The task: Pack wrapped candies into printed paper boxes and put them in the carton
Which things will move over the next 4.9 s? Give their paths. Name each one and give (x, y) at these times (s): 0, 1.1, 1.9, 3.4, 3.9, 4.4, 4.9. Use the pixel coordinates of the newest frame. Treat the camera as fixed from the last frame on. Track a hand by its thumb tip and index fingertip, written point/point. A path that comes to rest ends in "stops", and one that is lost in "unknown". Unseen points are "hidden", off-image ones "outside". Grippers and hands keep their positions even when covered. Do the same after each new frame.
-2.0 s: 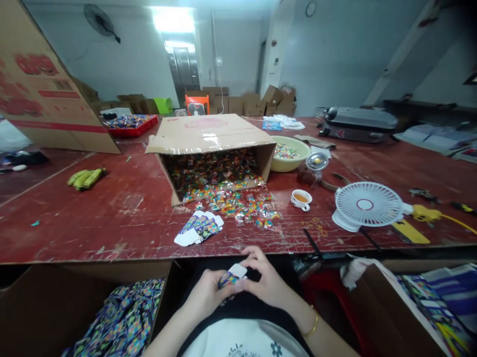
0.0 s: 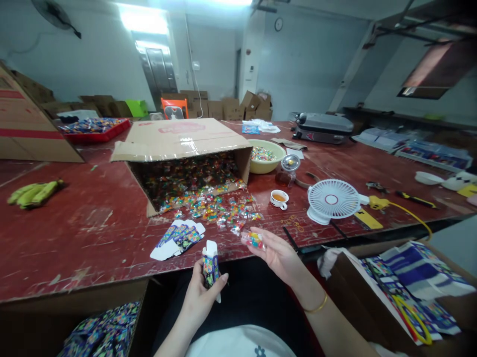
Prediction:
small printed paper box: (211, 268) (224, 271) (220, 274) (229, 269) (230, 269) (228, 270) (221, 262)
clear packet of colorful candies: (253, 240) (244, 251) (252, 210) hidden hidden hidden hidden
left hand: (226, 273)/(213, 262) (228, 277)/(220, 261) (225, 281)/(218, 267) (233, 276)/(225, 255) (232, 281)/(224, 252) (233, 278)/(226, 252) (228, 262)/(208, 243)
right hand: (263, 235)/(254, 229) (249, 246)/(249, 235) (254, 209)/(254, 205) (234, 254)/(230, 250) (235, 257)/(229, 255) (235, 265)/(230, 260) (222, 284)/(234, 255)

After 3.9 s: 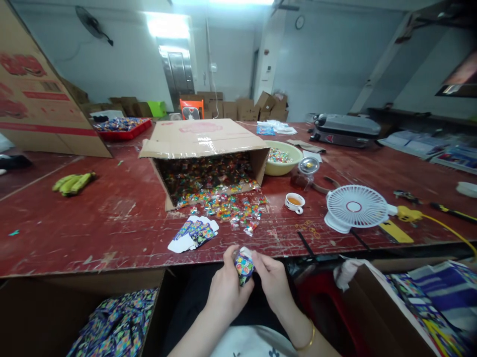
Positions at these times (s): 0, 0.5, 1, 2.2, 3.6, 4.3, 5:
small printed paper box: (244, 267) (242, 268) (236, 259) (241, 272) (190, 269) hidden hidden
small printed paper box: hidden hidden hidden hidden hidden (205, 232) (241, 284)
left hand: (246, 279)/(238, 249) (247, 277)/(240, 250) (244, 260)/(224, 239) (243, 280)/(240, 260) (191, 278)/(188, 253) (210, 245)/(200, 230) (237, 301)/(238, 272)
right hand: (251, 255)/(244, 253) (250, 263)/(245, 258) (236, 280)/(250, 253) (247, 263)/(243, 254) (218, 305)/(226, 241) (238, 268)/(237, 254) (248, 279)/(237, 269)

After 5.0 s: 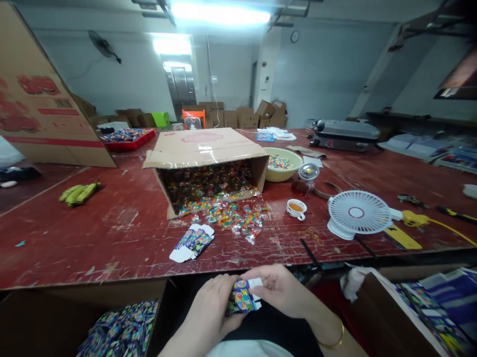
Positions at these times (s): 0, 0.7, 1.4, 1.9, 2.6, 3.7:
small printed paper box: (243, 296) (239, 290) (247, 292) (245, 290) (222, 283) (241, 286)
left hand: (240, 314)/(240, 282) (246, 296)/(241, 306) (255, 303)/(241, 270) (256, 303)/(242, 263) (226, 266)/(225, 266) (247, 292)/(236, 266)
right hand: (250, 290)/(239, 279) (250, 281)/(246, 269) (252, 276)/(246, 275) (250, 286)/(242, 275) (244, 257)/(245, 237) (245, 276)/(240, 295)

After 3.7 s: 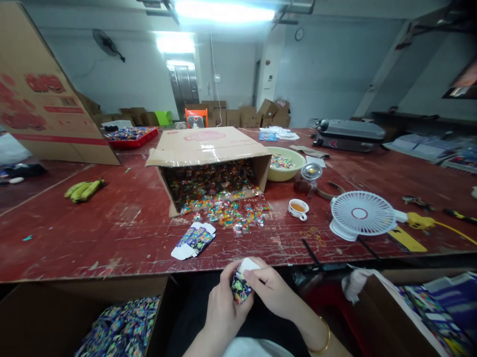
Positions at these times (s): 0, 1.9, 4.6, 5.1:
left hand: (247, 290)/(237, 264) (149, 279)/(148, 270) (213, 245)/(198, 233) (209, 237)/(194, 230)
right hand: (246, 274)/(241, 293) (296, 213)/(294, 218) unknown

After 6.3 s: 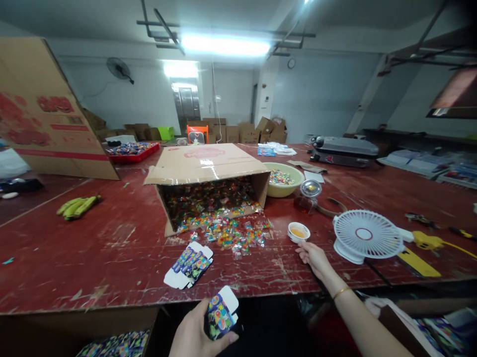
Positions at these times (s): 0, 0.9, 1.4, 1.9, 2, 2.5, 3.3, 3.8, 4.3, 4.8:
small printed paper box: (221, 314) (250, 341) (253, 342) (251, 324) (252, 324) (251, 332) (250, 318) (250, 293) (226, 326) (227, 324)
left hand: (231, 333)/(222, 309) (247, 356)/(244, 326) (249, 355)/(246, 335) (262, 342)/(253, 321) (259, 344)/(246, 300) (260, 339)/(245, 303) (252, 330)/(243, 285) (240, 299)/(235, 290) (239, 311)/(233, 300) (242, 308)/(231, 296)
right hand: (298, 238)/(301, 245) (256, 344)/(256, 322) (260, 333)/(261, 326) (259, 303)/(260, 316) (262, 297)/(261, 309) (254, 304)/(248, 310) (253, 292)/(252, 298) (258, 311)/(254, 311) (245, 245)/(244, 232) (265, 242)/(261, 242)

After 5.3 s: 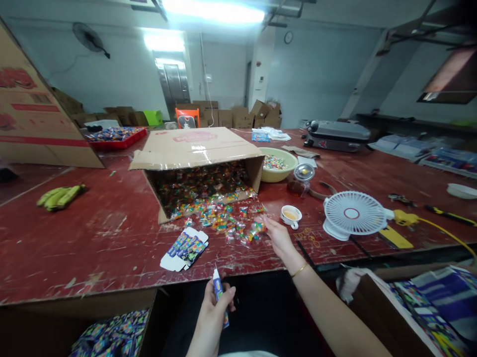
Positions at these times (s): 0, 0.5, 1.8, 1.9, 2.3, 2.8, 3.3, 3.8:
small printed paper box: (221, 298) (232, 279) (244, 287) (244, 287) (238, 285) (237, 290) (211, 297) hidden
clear packet of colorful candies: (258, 227) (247, 266) (251, 273) (249, 274) hidden hidden hidden hidden
left hand: (234, 285)/(224, 275) (249, 269)/(235, 258) (248, 295)/(240, 275) (249, 295)/(241, 274) (247, 292)/(235, 272) (244, 295)/(227, 262) (207, 304)/(203, 281) (191, 279)/(180, 255)
right hand: (263, 219)/(257, 217) (255, 250)/(242, 246) (251, 264)/(256, 265) (250, 264)/(253, 268) (249, 271)/(247, 272) (242, 282)/(237, 272) (225, 276)/(216, 276) (197, 254)/(206, 254)

